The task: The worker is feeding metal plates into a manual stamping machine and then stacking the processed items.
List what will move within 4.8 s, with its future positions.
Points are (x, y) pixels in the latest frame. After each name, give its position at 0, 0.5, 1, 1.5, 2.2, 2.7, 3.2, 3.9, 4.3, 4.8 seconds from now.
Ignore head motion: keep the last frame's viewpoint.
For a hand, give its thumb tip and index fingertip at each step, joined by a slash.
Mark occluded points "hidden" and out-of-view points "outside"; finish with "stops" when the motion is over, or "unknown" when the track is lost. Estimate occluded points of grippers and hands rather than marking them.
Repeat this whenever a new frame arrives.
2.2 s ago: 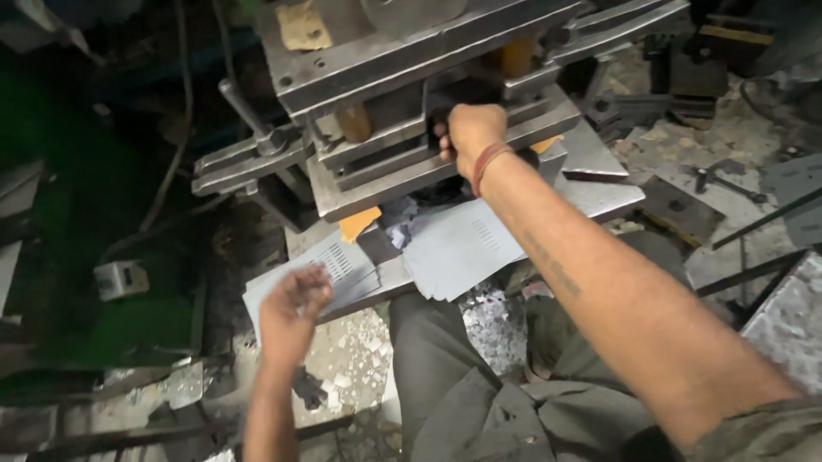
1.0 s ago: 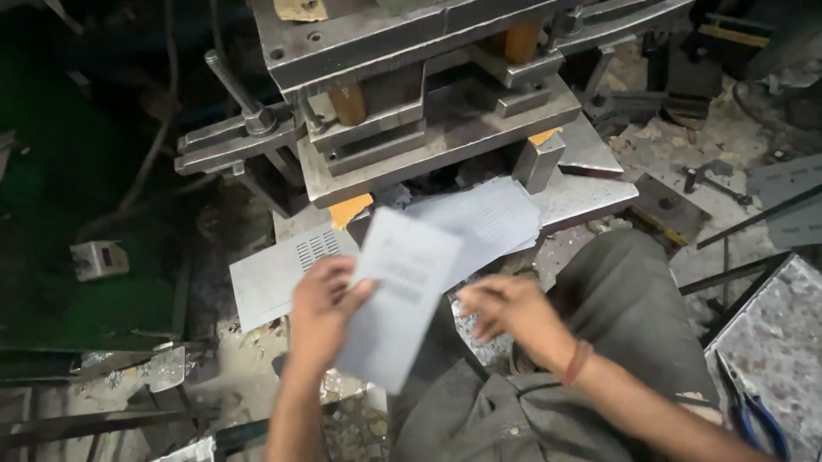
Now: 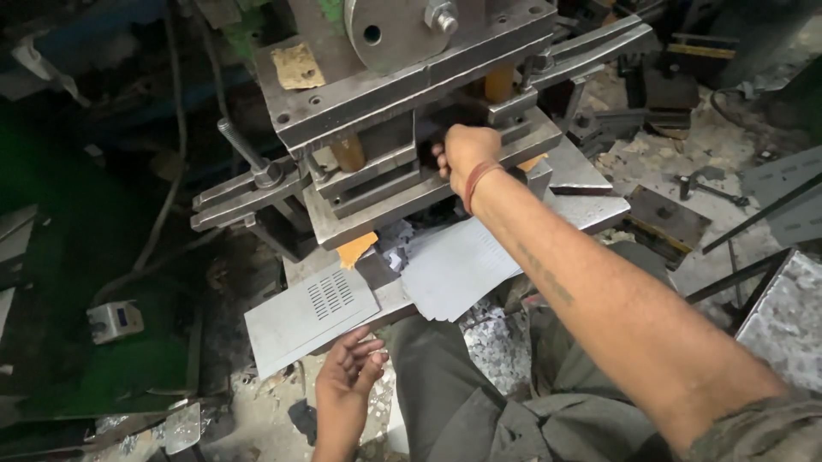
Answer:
grey slotted metal plate: hidden hidden hidden (443, 198) (459, 268) (459, 268) (459, 268) (459, 268) hidden hidden
grey slotted metal plate: (312, 317) (312, 317) (308, 310) (250, 369) (444, 193) hidden hidden (437, 185) (464, 262) (464, 262)
grey slotted metal plate: hidden hidden hidden (310, 316) (310, 316) (310, 316) (310, 316) (298, 309) (343, 322) (446, 166)
left hand: (380, 361)/(367, 332) (328, 316)/(319, 294) (318, 341)/(295, 269) (225, 369)/(219, 356) (336, 313)/(324, 280) (367, 353)/(361, 324) (346, 336)/(339, 312) (310, 332)/(277, 290) (317, 332)/(301, 307) (338, 332)/(316, 295)
right hand: (459, 142)/(443, 140) (448, 154)/(433, 153) (450, 148)/(431, 145) (484, 219)/(471, 216) (497, 186)/(486, 191) (460, 140)/(443, 137) (449, 148)/(432, 145) (474, 193)/(464, 197) (458, 317)/(450, 310) (483, 169)/(467, 171)

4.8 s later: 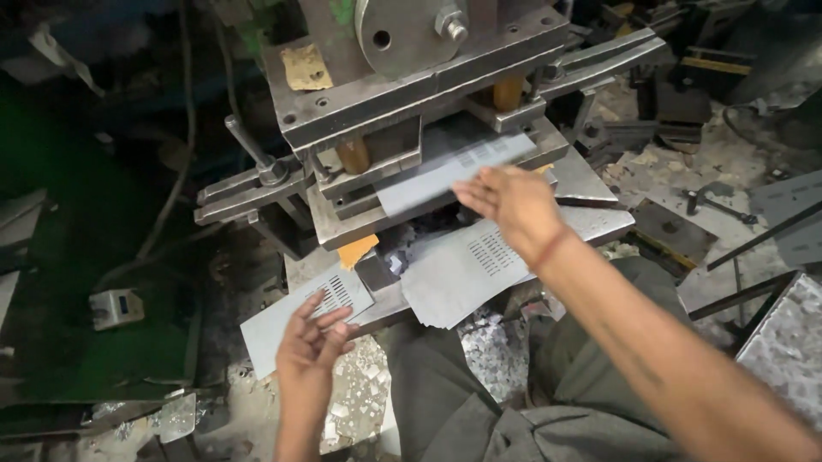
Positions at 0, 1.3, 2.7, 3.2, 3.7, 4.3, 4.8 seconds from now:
grey slotted metal plate: (456, 169) (465, 137) (479, 264) stops
grey slotted metal plate: (301, 318) (316, 307) (447, 225) hidden hidden hidden (475, 233)
grey slotted metal plate: hidden hidden (300, 311) (295, 310) (294, 320) (254, 329) (302, 315)
left hand: (339, 330)/(319, 292) (337, 335)/(305, 287) (283, 341)/(270, 317) (266, 371)/(244, 354) (259, 379)/(258, 365) (218, 388)/(218, 366) (243, 403)/(233, 378)
right hand: (492, 172)/(475, 174) (465, 142)/(450, 151) (489, 237)/(479, 238) (458, 142)/(443, 139) (443, 146)/(429, 146) (458, 138)/(443, 141) (515, 244)/(514, 255)

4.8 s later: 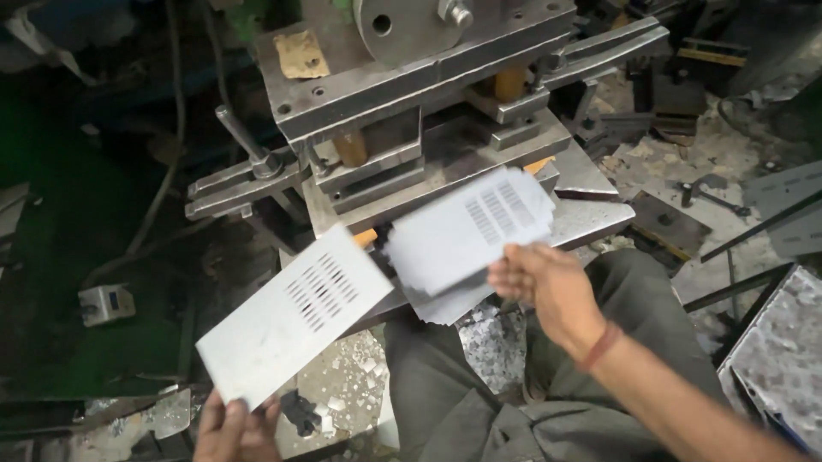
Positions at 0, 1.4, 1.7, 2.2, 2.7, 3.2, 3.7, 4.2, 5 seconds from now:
grey slotted metal plate: (470, 231) (456, 267) (456, 267) (456, 267) hidden hidden hidden hidden hidden
grey slotted metal plate: (294, 317) hidden hidden (429, 173) (462, 279) (465, 331) (471, 344) hidden hidden
stack of notched slotted plates: (447, 303) (447, 303) (447, 303) (437, 280) (422, 290) (421, 323) (397, 337) (395, 283) (379, 229)
left hand: (235, 408)/(224, 382) (431, 358)/(426, 331) (402, 331)/(404, 317) (404, 304)/(426, 287) (422, 310)/(430, 308) (420, 364)/(420, 357) (395, 374)/(412, 353) (432, 370)/(403, 348) (415, 324)/(384, 308)
right hand: (511, 242)/(510, 253) (450, 140)/(433, 139) (449, 141)/(432, 142) (466, 175)/(460, 180) (548, 291)/(544, 320) (518, 291)/(507, 300) (505, 319)/(510, 311) (504, 302)/(485, 244) (481, 276)/(466, 229)

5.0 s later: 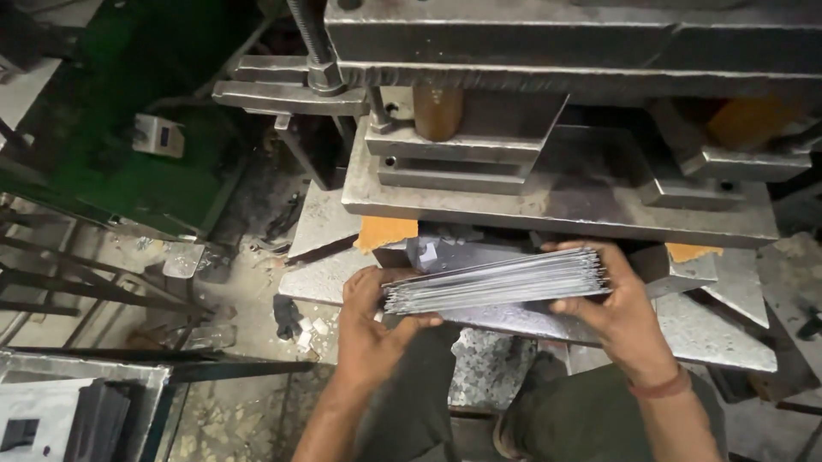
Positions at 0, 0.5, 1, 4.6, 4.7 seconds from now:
stack of notched slotted plates: (495, 282) (491, 263) (491, 265) hidden hidden
left hand: (442, 322)/(418, 285) (440, 313)/(361, 245) (440, 322)/(378, 257) outside outside
right hand: (549, 314)/(564, 248) (541, 293)/(574, 243) (539, 285)/(562, 234) (379, 378)/(380, 356) (318, 376)/(323, 356)

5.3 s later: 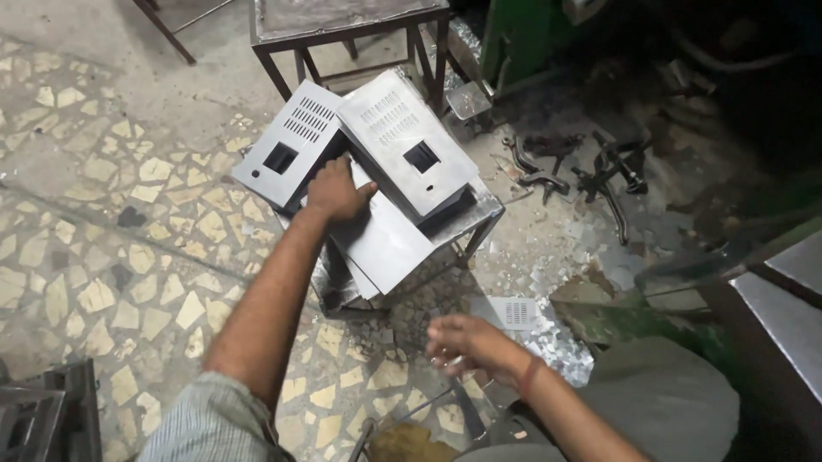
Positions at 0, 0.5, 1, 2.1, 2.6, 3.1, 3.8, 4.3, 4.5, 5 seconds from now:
stack of rectangular slotted plates: (369, 231) (385, 276) (374, 293) (369, 310) (378, 317) (417, 289) (687, 248) (690, 225) (681, 221) (704, 214)
grey slotted metal plate: hidden hidden hidden hidden hidden hidden (691, 245) (694, 222) (684, 218) (704, 210)
left hand: (375, 187)/(344, 160) (374, 236)/(335, 210) (356, 256)/(329, 242) (355, 271)/(340, 248) unknown
right hand: (431, 332)/(424, 330) (417, 288)/(419, 296) (419, 305)/(409, 312) (374, 309)/(376, 305) (380, 326)/(395, 328) (444, 327)/(446, 319) (648, 265)/(632, 242) (693, 223)/(657, 209) (659, 265)/(619, 253) outside/(624, 443)

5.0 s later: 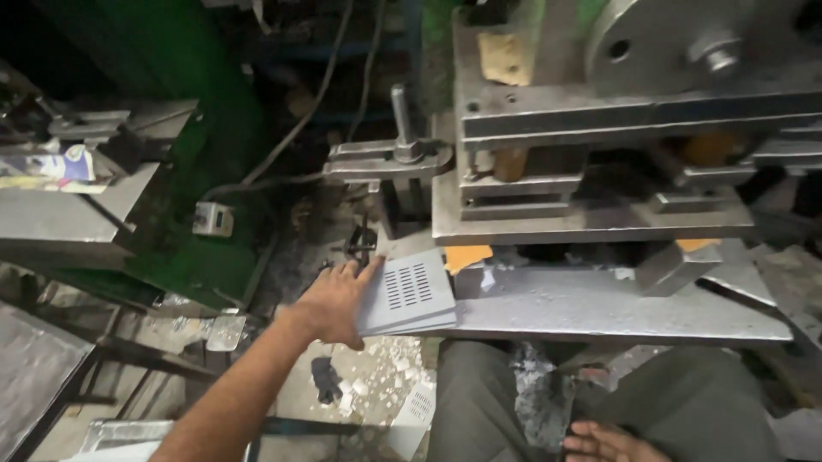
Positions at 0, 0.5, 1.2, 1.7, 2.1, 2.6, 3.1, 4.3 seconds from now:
grey slotted metal plate: (392, 291) (393, 291) (456, 396) (605, 269) (621, 170) hidden hidden hidden
left hand: (354, 348)/(375, 254) (367, 343)/(375, 252) (437, 441)/(417, 385) (501, 427)/(434, 351) (509, 439)/(473, 377) outside/(484, 396) outside/(488, 405) (464, 372)/(460, 352)
right hand: (600, 429)/(576, 431) (592, 414)/(573, 417) (479, 424)/(471, 416) (654, 296)/(635, 300) (627, 179)/(622, 170) (618, 180)/(607, 168) (626, 184)/(616, 172) (632, 182)/(620, 179)

